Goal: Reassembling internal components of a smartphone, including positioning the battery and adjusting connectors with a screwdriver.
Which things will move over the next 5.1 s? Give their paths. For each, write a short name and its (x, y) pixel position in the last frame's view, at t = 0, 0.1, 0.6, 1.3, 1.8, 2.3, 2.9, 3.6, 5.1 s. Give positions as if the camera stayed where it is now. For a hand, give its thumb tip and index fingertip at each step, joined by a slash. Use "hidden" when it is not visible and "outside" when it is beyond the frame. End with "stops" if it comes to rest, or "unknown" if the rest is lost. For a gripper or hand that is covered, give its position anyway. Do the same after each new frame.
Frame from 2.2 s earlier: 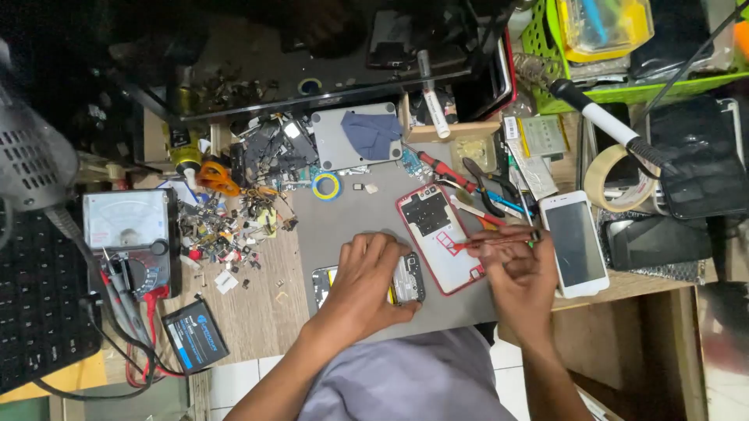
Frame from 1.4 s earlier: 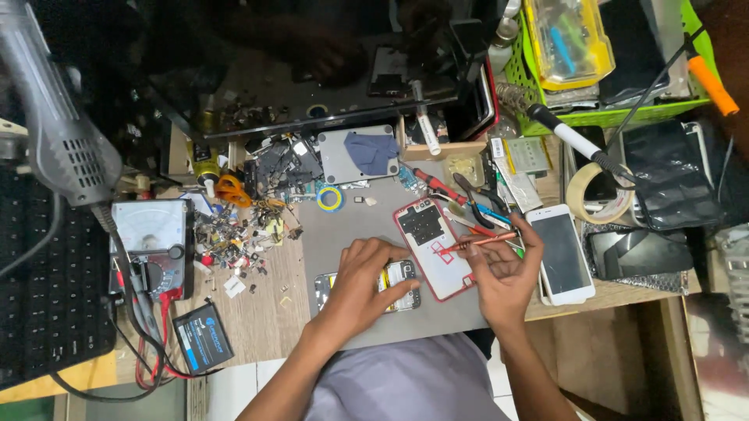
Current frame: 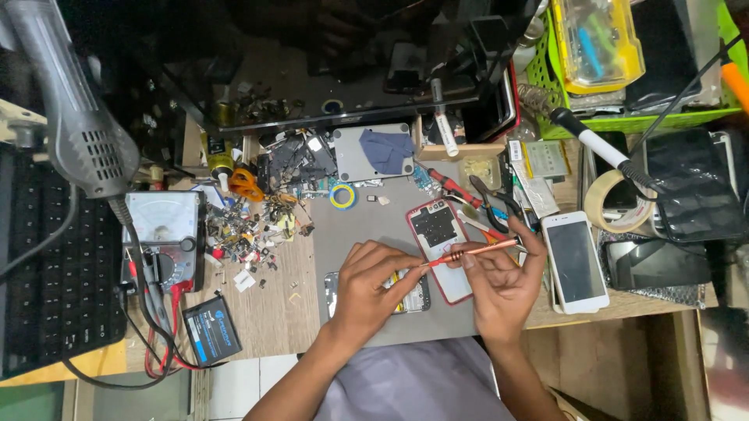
red precision screwdriver: (470, 253) (470, 254) (461, 260) (433, 253) (419, 257) (401, 266) (399, 267) (395, 268) (404, 263)
left hand: (423, 266)/(424, 262) (422, 267)/(424, 263) (416, 273)/(418, 271) (395, 288)/(398, 276) (403, 290)/(397, 285) stops
right hand: (468, 257)/(519, 218) (465, 258)/(517, 220) (455, 270)/(502, 230) (426, 262)/(444, 222) (417, 267)/(420, 230) (402, 271)/(390, 252) (409, 273)/(389, 255) (396, 274)/(385, 244) (416, 268)/(399, 246)

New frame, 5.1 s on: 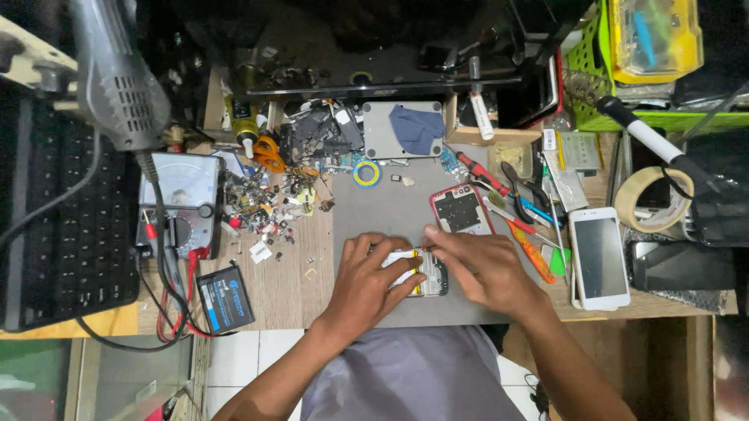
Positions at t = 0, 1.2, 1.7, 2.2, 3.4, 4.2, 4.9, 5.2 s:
red precision screwdriver: (429, 247) (494, 222) (483, 224) (485, 228) (466, 237) hidden hidden hidden
left hand: (421, 274)/(417, 268) (443, 254)/(439, 234) (444, 249)/(444, 244) (446, 246)/(447, 242) (426, 299)/(427, 265) stops
right hand: (441, 253)/(427, 228) (503, 219)/(533, 179) (495, 220)/(525, 178) (491, 230)/(533, 184) (468, 242)/(485, 207) (454, 259)/(429, 246) (439, 247)/(439, 236) (442, 249)/(438, 234)

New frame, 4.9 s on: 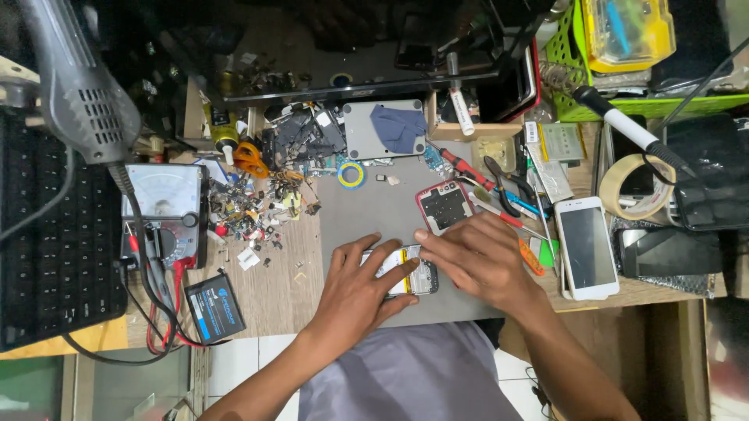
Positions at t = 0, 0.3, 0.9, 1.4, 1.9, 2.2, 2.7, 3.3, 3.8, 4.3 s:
red precision screwdriver: hidden hidden hidden (427, 248) (429, 247) (431, 246) (477, 218) (479, 216) (475, 228) (468, 239)
left hand: (416, 297)/(416, 261) (417, 298)/(415, 262) (415, 298)/(419, 260) (417, 299)/(417, 263) (417, 298)/(415, 265) (418, 299)/(417, 263) (412, 298)/(417, 264) (412, 285)/(406, 253) (431, 263)/(418, 244) (428, 254)/(423, 253)
right hand: (424, 244)/(421, 233) (426, 247)/(420, 232) (424, 255)/(418, 230) (426, 252)/(420, 226) (422, 245)/(416, 232) (442, 252)/(423, 230) (490, 221)/(503, 181) (484, 218)/(502, 181) (486, 229)/(505, 188) (476, 240)/(498, 200)

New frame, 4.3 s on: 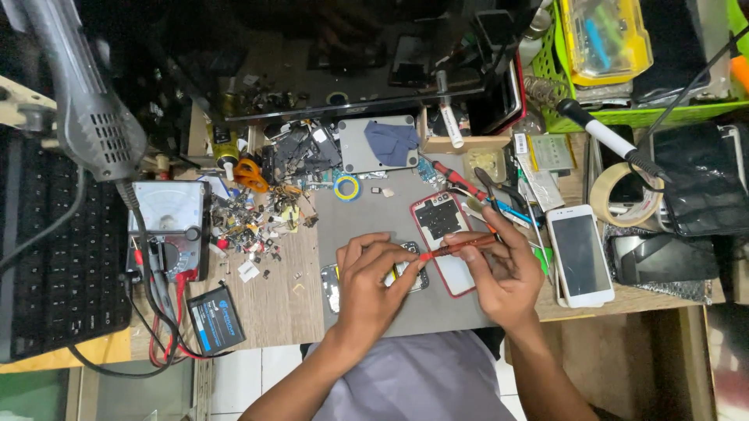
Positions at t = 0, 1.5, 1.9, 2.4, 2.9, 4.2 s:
red precision screwdriver: (459, 247) (437, 239) (433, 238) (452, 243) (454, 243) (433, 235)
left hand: (421, 262)/(416, 261) (397, 278)/(399, 265) (400, 281)/(398, 263) (416, 262)/(414, 254) (409, 264)/(404, 257) (398, 267)/(398, 258)
right hand: (466, 248)/(486, 208) (444, 240)/(441, 209) (441, 241)/(433, 210) (462, 241)/(483, 195) (469, 245)/(494, 200) (435, 237)/(431, 206)

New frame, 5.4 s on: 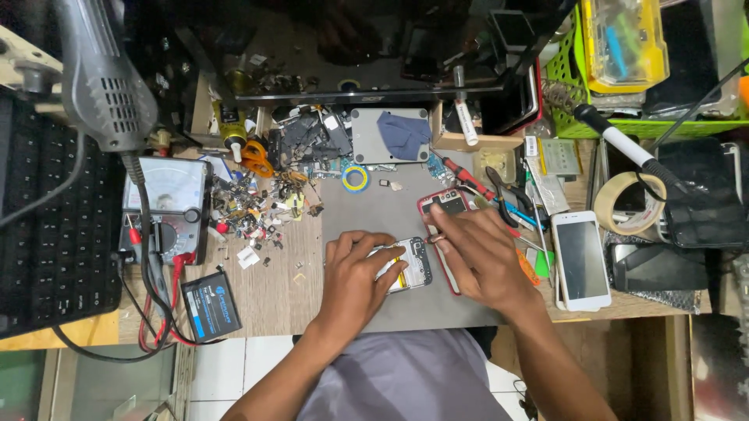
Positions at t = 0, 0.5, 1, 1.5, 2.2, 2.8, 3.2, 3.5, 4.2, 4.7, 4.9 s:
red precision screwdriver: (435, 236) (432, 236) (431, 235) (428, 233) (448, 226) (471, 210) (485, 210) (488, 208) (485, 210) (478, 224) (479, 225)
left hand: (404, 262)/(405, 252) (402, 262)/(404, 251) (403, 262)/(403, 252) (403, 262)/(403, 252) (402, 262)/(403, 252) (403, 262)/(403, 251) (412, 260)/(406, 247) (456, 258)/(439, 219) (440, 237)/(426, 221) (437, 235)/(429, 233) (438, 239)/(433, 236)
right hand: (441, 237)/(431, 210) (436, 233)/(423, 205) (440, 233)/(426, 206) (431, 237)/(420, 217) (460, 230)/(460, 198) (478, 213)/(491, 176) (494, 211)/(510, 175) (492, 211)/(513, 173) (489, 214)/(517, 174) (480, 228)/(514, 185) (483, 230)/(520, 183)

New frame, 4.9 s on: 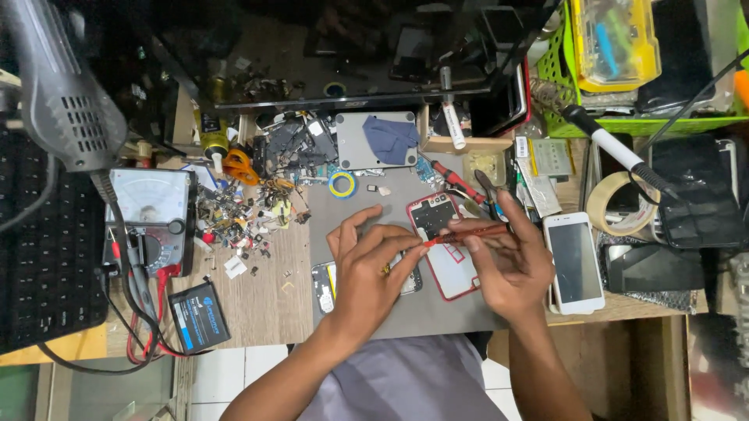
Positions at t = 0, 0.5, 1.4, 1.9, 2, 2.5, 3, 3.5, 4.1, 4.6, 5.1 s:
red precision screwdriver: (466, 234) (459, 247) (437, 253) (433, 251) (433, 251) (428, 255) (424, 256) (421, 258) stops
left hand: (425, 249)/(420, 245) (426, 265)/(420, 261) (392, 290)/(394, 276) stops
right hand: (470, 239)/(506, 192) (463, 249)/(497, 195) (439, 256)/(439, 226) (436, 257)/(431, 225) (434, 257)/(429, 226) (429, 261)/(421, 232) (434, 268)/(406, 255) (424, 264)/(415, 239) (419, 258)/(412, 238) stops

